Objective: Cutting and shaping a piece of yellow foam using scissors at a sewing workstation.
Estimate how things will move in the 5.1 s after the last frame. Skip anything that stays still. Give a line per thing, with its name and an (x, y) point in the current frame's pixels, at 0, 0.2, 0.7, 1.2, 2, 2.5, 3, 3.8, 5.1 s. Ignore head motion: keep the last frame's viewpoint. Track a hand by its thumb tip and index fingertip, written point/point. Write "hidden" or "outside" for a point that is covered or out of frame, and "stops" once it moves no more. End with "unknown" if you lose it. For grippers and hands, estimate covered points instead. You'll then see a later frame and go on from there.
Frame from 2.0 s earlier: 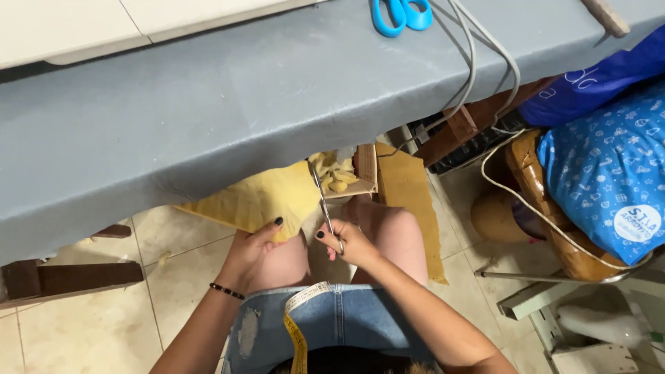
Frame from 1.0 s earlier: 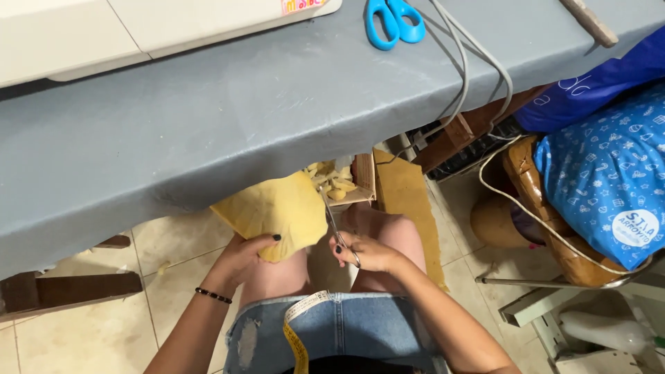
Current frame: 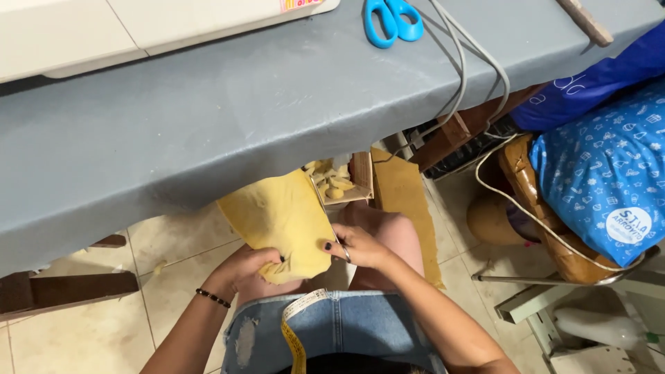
yellow foam piece: (279, 220) (279, 217) (279, 215) (286, 217) (293, 230) (296, 229) (278, 217) (278, 228) (253, 236)
silver metal scissors: (327, 219) (327, 217) (333, 225) (335, 217) (336, 211) (338, 214) (348, 207) (344, 228) (347, 220)
left hand: (273, 261)/(276, 247) (271, 257)/(272, 246) (269, 252)/(270, 237) (278, 256)/(279, 240) (286, 244)/(277, 213) (286, 237)/(274, 211) (262, 215)/(249, 201) (262, 232)/(256, 213) (286, 271)/(288, 241)
right hand: (318, 244)/(325, 244) (316, 238)/(325, 250) (331, 242)/(333, 250) (322, 237)/(328, 248) (326, 225)/(321, 231) (327, 227)/(332, 240) (346, 215)/(334, 237) (341, 236)/(332, 263) (333, 229)/(337, 233)

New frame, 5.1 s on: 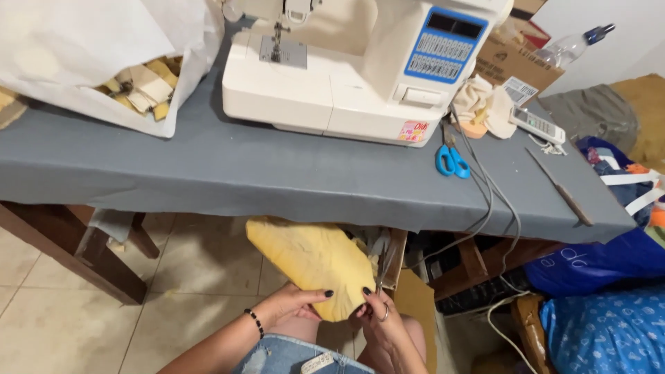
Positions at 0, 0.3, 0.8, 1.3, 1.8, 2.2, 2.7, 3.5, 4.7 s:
yellow foam piece: (312, 265) (295, 255) (300, 259) (299, 258) (297, 265) (291, 256) (282, 248) (297, 255) (295, 265)
silver metal scissors: (377, 290) (374, 293) (360, 296) (360, 289) (359, 287) (357, 283) (346, 294) (356, 286) (350, 291)
left hand: (330, 298)/(330, 284) (321, 280)/(318, 276) (324, 284)/(319, 272) (324, 282)/(318, 274) (332, 286)/(326, 275) (328, 278)/(320, 269) (331, 264)/(325, 273) (312, 268)/(310, 263) (313, 289)/(308, 278)
right hand: (364, 293)/(365, 298) (363, 302)/(353, 305) (353, 310)/(344, 314) (348, 304)/(346, 313) (345, 298)/(345, 308) (344, 298)/(343, 309) (337, 306)/(332, 315) (345, 296)/(342, 313) (339, 292)/(339, 312)

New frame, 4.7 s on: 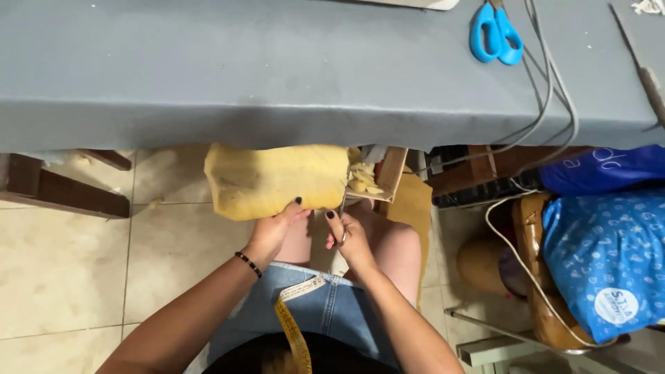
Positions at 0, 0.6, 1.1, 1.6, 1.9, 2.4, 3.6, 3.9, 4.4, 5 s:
yellow foam piece: (276, 180) (260, 175) (274, 179) (273, 174) (282, 181) (276, 175) (296, 183) (298, 182) (303, 185) (307, 181)
silver metal scissors: (342, 208) (343, 214) (349, 206) (356, 211) (351, 207) (355, 203) (357, 210) (354, 208) (359, 211) (362, 203)
left hand: (299, 206)/(293, 192) (278, 200)/(274, 192) (288, 210)/(286, 199) (287, 199)/(280, 190) (295, 219)/(293, 213) (283, 200)/(276, 189) (285, 201)/(285, 189) (290, 197)/(288, 182) (289, 196)/(289, 189) (291, 186)/(288, 177)
right hand: (329, 210)/(329, 231) (339, 226)/(329, 238) (337, 208)/(333, 227) (347, 223)/(345, 230) (335, 218)/(341, 227) (345, 220)/(343, 227) (350, 232)/(349, 228) (341, 223)/(345, 230) (352, 232)/(354, 229) (353, 216)/(352, 225)

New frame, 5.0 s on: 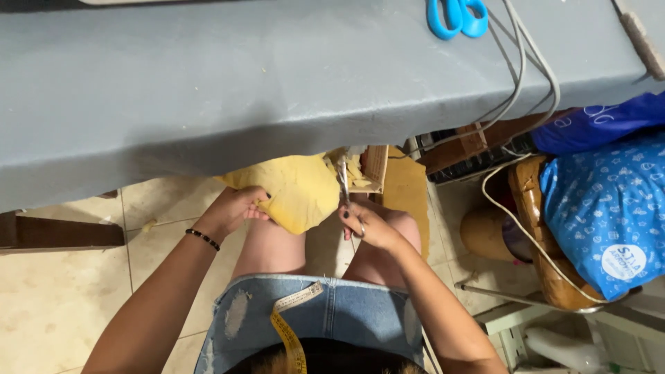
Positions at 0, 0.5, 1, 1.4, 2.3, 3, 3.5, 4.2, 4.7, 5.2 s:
yellow foam piece: (286, 186) (273, 178) (271, 177) (271, 180) (263, 180) (263, 182) (258, 180) (263, 185) stops
silver metal scissors: (346, 198) (337, 195) (339, 193) (338, 201) (338, 204) (331, 202) (331, 198) (330, 196) stops
left hand: (268, 195)/(266, 184) (268, 194)/(262, 181) (265, 189)/(253, 177) (274, 192)/(263, 189) (275, 189)/(267, 182) (280, 192)/(272, 188) (279, 192)/(278, 193) (289, 200)/(285, 191) (296, 201)/(298, 194) (302, 194)/(304, 190)
right hand: (339, 214)/(340, 223) (328, 220)/(333, 222) (331, 214)/(333, 221) (330, 220)/(333, 222) (331, 223)/(330, 227) (318, 211)/(322, 222) (319, 217)/(324, 221) (317, 204)/(319, 222) (318, 208)/(314, 222) (313, 196)/(315, 220)

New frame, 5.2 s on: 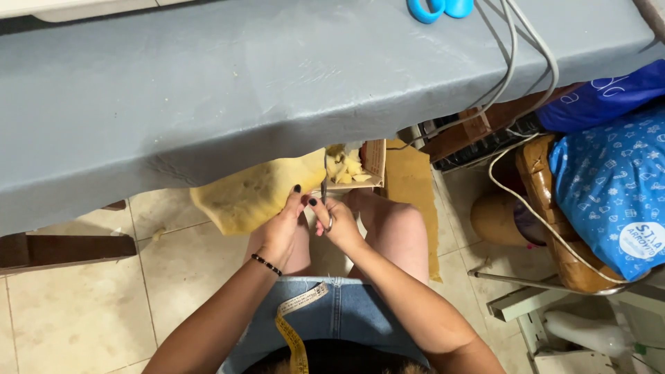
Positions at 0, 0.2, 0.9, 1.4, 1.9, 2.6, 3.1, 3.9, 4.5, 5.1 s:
yellow foam piece: (258, 191) (252, 191) (256, 196) (244, 198) (259, 199) (256, 195) (258, 195) (264, 191) (270, 187) (261, 189)
silver metal scissors: (324, 191) (324, 189) (318, 188) (328, 190) (322, 194) (329, 194) (325, 196) (333, 203) (332, 196) (328, 199)
left hand: (300, 195)/(302, 190) (294, 191)/(299, 185) (304, 186)/(311, 197) (291, 209)/(282, 198) (302, 209)/(307, 217) (289, 212)/(278, 227) (290, 215)/(277, 222) (274, 213)/(257, 203) (263, 212)/(262, 205) (280, 214)/(269, 222)
right hand: (311, 196)/(315, 220) (315, 199)/(317, 219) (306, 191)/(302, 215) (317, 208)/(321, 216) (307, 200)/(310, 221) (322, 214)/(325, 219) (314, 211)/(319, 225) (331, 227)/(331, 226) (323, 216)/(329, 223) (322, 219)/(323, 225)

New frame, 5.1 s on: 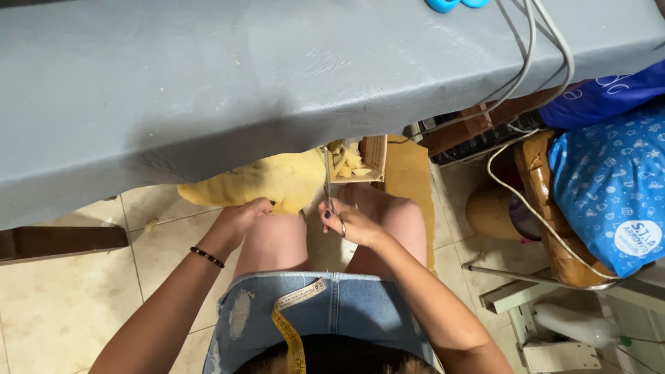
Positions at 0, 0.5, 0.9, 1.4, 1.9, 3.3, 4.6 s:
yellow foam piece: (259, 181) (262, 177) (257, 181) (260, 182) (262, 185) (258, 183) (251, 197)
silver metal scissors: (328, 192) (327, 194) (325, 195) (324, 192) (321, 191) (333, 197) (343, 195)
left hand: (279, 208)/(267, 215) (273, 202)/(269, 207) (286, 197)/(277, 207) (293, 205)/(283, 204) (307, 197)/(299, 197) (236, 194)/(234, 182) (240, 227)/(237, 219)
right hand: (321, 213)/(322, 219) (316, 206)/(319, 216) (321, 213)/(317, 217) (312, 203)/(314, 217) (311, 208)/(309, 214) (329, 213)/(326, 218) (347, 195)/(332, 220)

